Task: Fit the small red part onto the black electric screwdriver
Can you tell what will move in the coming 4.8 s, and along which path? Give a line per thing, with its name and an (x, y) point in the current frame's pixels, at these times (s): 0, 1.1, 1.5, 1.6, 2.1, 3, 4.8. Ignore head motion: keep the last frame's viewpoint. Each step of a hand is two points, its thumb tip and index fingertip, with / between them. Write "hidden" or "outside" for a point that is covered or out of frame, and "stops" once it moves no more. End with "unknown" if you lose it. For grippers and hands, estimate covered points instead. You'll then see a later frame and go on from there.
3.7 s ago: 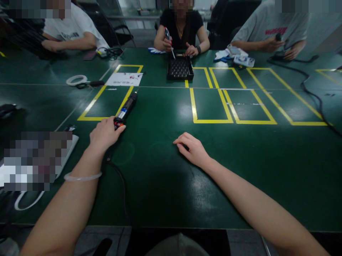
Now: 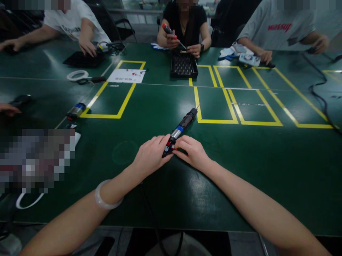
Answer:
black electric screwdriver: (178, 132) (181, 132) (172, 127) (164, 124) (120, 109) (115, 108) (111, 109)
small red part: (173, 146) (170, 144) (163, 141) (156, 137) (116, 122) hidden (174, 148)
left hand: (171, 153)/(170, 137) (176, 150)/(172, 137) (167, 144)/(162, 131) (161, 139)/(155, 128) (124, 123)/(112, 118) (119, 116)/(116, 115) (117, 126)/(108, 119)
right hand: (174, 151)/(174, 151) (182, 145)/(175, 145) (184, 144)/(178, 143) (184, 144)/(178, 144) (184, 144)/(179, 145) (184, 144)/(178, 145) (177, 151)/(176, 149)

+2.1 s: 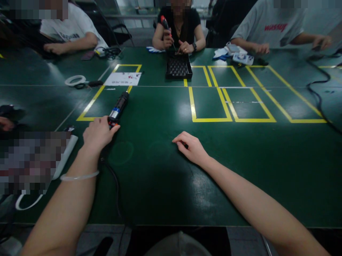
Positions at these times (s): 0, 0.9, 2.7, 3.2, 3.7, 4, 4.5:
black electric screwdriver: (115, 112) (109, 110) (107, 112) (138, 116) (167, 129) (172, 132) (172, 133)
small red part: (112, 124) hidden (168, 147) stops
left hand: (121, 125)/(109, 120) (114, 118)/(112, 118) (114, 128)/(105, 121) (139, 134)/(134, 121) (162, 150)/(164, 133) (166, 153)/(168, 136) (173, 152)/(170, 135)
right hand: (178, 142)/(173, 144) (178, 143)/(173, 144) (172, 150)/(171, 148) (172, 149)/(171, 147) (170, 149)/(168, 148) (169, 152)/(168, 151) (170, 150)/(169, 152)

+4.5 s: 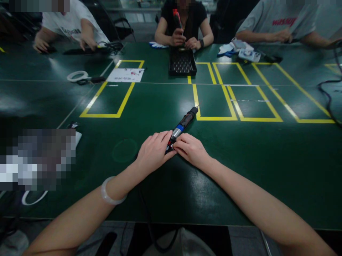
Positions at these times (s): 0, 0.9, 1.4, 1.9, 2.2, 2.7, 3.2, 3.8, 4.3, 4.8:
black electric screwdriver: (178, 131) (154, 117) (117, 110) (114, 109) (114, 109) (111, 108) (114, 109) stops
small red part: (171, 144) hidden hidden hidden (110, 121) (121, 122) (133, 123) (169, 143) (172, 144) (173, 144)
left hand: (177, 150)/(174, 133) (151, 132)/(147, 118) (119, 123)/(110, 115) (116, 123)/(109, 120) (116, 123)/(109, 121) (109, 119)/(100, 119) (132, 119)/(133, 116) (168, 147)/(168, 145) (149, 130)/(145, 118) (119, 125)/(110, 116)
right hand: (174, 148)/(173, 150) (181, 142)/(178, 143) (180, 143)/(177, 144) (180, 143)/(177, 145) (180, 143)/(177, 145) (180, 143)/(177, 144) (180, 143)/(177, 145) (172, 149)/(171, 141) (175, 147)/(174, 144) (176, 147)/(176, 145)

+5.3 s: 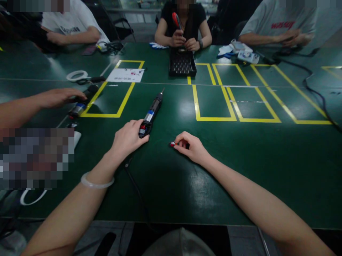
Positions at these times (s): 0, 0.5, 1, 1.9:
black electric screwdriver: (150, 116) (173, 129) stops
left hand: (149, 135)/(144, 120) (168, 149)/(168, 133) (169, 150)/(169, 135) (173, 146)/(168, 135)

